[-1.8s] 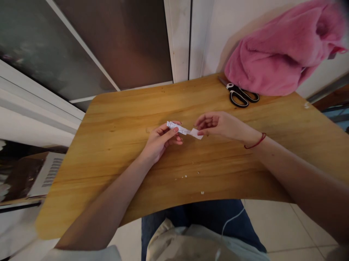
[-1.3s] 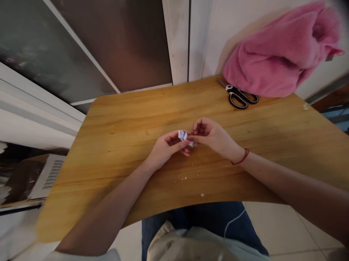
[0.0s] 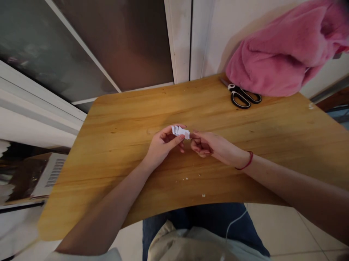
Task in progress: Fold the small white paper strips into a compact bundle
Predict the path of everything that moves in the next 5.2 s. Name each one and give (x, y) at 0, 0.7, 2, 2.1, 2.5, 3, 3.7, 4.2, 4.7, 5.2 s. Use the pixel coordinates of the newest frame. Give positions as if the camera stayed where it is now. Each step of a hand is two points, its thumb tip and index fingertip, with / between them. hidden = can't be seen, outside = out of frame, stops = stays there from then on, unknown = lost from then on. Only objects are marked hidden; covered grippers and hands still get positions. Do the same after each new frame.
small white paper strips: (181, 132) (187, 139) (193, 143) (193, 142) (193, 142) (198, 145) (189, 137) (186, 138) (188, 134) (189, 134)
left hand: (186, 136)/(186, 129) (192, 146)/(193, 135) (194, 149)/(195, 139) (195, 149)/(195, 139) (192, 145)/(198, 140) (191, 149)/(197, 140) (181, 141)/(186, 140) (184, 141)/(186, 138) (187, 138)/(185, 127) (187, 139)/(185, 130)
right hand: (190, 132)/(190, 145) (187, 137)/(188, 145) (188, 134)/(196, 152) (189, 134)/(197, 153) (189, 133)/(202, 151) (187, 145)/(198, 154) (186, 142)/(182, 132) (187, 141)/(183, 142) (188, 137)/(183, 135) (187, 140)/(183, 134)

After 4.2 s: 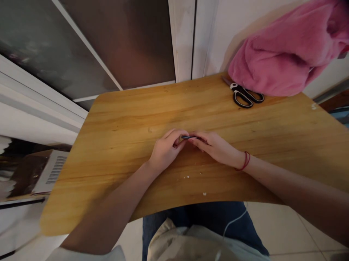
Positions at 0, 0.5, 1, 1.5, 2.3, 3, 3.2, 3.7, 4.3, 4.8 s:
small white paper strips: (188, 137) (190, 132) (191, 133) (190, 131) (185, 124) (190, 132) (190, 135) (190, 138) (187, 132) (191, 135)
left hand: (185, 140)/(187, 137) (189, 137)/(187, 126) (189, 138)/(187, 129) (188, 135)/(186, 129) (175, 125)/(175, 119) (185, 137)/(185, 128) (183, 137)/(186, 130) (183, 136)/(188, 132) (177, 128)/(178, 126) (188, 138)/(187, 132)
right hand: (188, 140)/(185, 140) (190, 136)/(185, 134) (189, 139)/(185, 133) (191, 136)/(187, 129) (192, 134)/(189, 127) (194, 137)/(193, 136) (194, 138)/(189, 135) (194, 141)/(186, 133) (190, 141)/(187, 135) (191, 141)/(189, 140)

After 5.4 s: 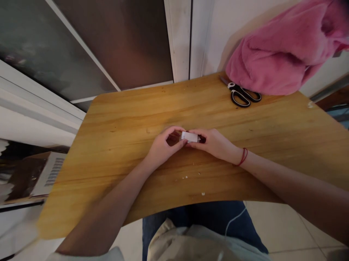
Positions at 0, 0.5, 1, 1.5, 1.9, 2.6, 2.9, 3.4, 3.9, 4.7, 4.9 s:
left hand: (187, 141)/(186, 133) (182, 130)/(184, 130) (187, 138)/(182, 131) (183, 141)/(184, 137) (185, 140)/(185, 135) (185, 138)/(183, 137) (186, 138)/(185, 137) (185, 137)/(189, 134) (183, 136)/(188, 134) (176, 137)/(179, 133) (181, 141)/(185, 133)
right hand: (186, 144)/(185, 139) (187, 142)/(182, 135) (189, 136)/(182, 132) (191, 139)/(186, 135) (189, 139)/(186, 132) (186, 146)/(181, 132) (186, 144)/(184, 134) (188, 144)/(185, 136) (189, 141)/(186, 133) (191, 137)/(187, 129) (189, 143)/(185, 135)

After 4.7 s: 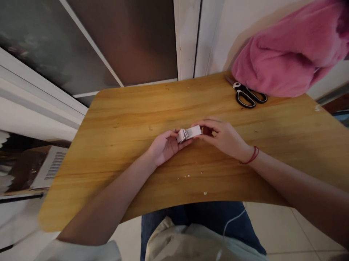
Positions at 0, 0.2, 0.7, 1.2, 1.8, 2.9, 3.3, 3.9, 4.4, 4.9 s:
small white paper strips: (189, 133) (189, 139) (191, 132) (188, 137) (189, 140) (192, 127) (191, 137) (191, 137) (191, 138) (194, 143)
left hand: (179, 135)/(182, 131) (184, 139)/(189, 131) (183, 139)/(189, 130) (186, 139)/(191, 131) (186, 141)/(191, 132) (182, 135)/(185, 127) (187, 134)/(191, 131) (190, 138)/(192, 130) (191, 139)/(191, 131) (194, 143)/(196, 132)
right hand: (195, 136)/(191, 128) (193, 142)/(188, 133) (197, 129)/(197, 121) (188, 144)/(184, 131) (189, 146)/(186, 136) (200, 127)/(198, 119) (187, 143)/(186, 133) (188, 144)/(187, 134) (188, 145)/(185, 134) (187, 151)/(185, 140)

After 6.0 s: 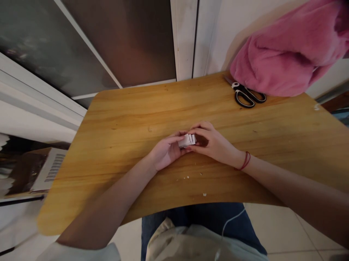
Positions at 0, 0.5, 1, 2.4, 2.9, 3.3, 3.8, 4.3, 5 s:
small white paper strips: (188, 140) (188, 137) (188, 130) (187, 127) (187, 133) (188, 133) (188, 135) (189, 138) (187, 135)
left hand: (185, 137)/(188, 132) (182, 135)/(185, 131) (179, 134)/(180, 128) (176, 131)/(179, 127) (178, 133)/(181, 127) (183, 137)/(188, 122) (184, 136)/(192, 122) (184, 137)/(190, 124) (181, 134)/(186, 127)
right hand: (187, 147)/(185, 136) (190, 142)/(188, 133) (195, 131)/(195, 124) (197, 128)/(196, 122) (192, 137)/(191, 128) (189, 141)/(190, 132) (188, 143)/(188, 129) (188, 145)/(185, 133) (192, 137)/(190, 130)

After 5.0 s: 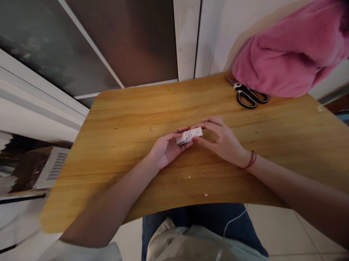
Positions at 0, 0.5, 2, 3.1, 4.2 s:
right hand: (194, 137)/(192, 130) (199, 130)/(197, 123) (188, 148)/(186, 133) (194, 139)/(190, 131) (190, 143)/(187, 133)

